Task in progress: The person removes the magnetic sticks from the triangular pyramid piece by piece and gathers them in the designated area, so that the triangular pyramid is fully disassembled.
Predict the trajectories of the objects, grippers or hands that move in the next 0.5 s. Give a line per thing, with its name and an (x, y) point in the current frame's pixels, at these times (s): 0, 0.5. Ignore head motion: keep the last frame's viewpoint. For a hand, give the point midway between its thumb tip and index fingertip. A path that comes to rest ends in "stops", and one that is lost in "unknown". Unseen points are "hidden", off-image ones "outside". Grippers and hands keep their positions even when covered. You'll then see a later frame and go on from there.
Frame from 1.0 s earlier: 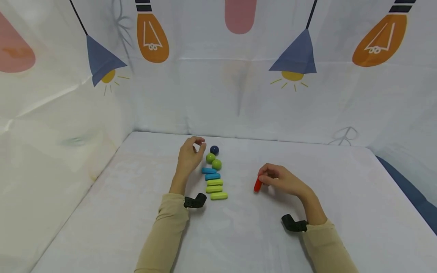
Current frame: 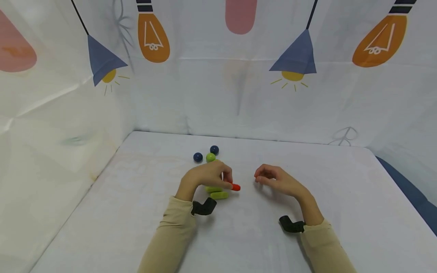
red magnetic stick: (233, 187) (222, 197)
left hand: (232, 189) (219, 197)

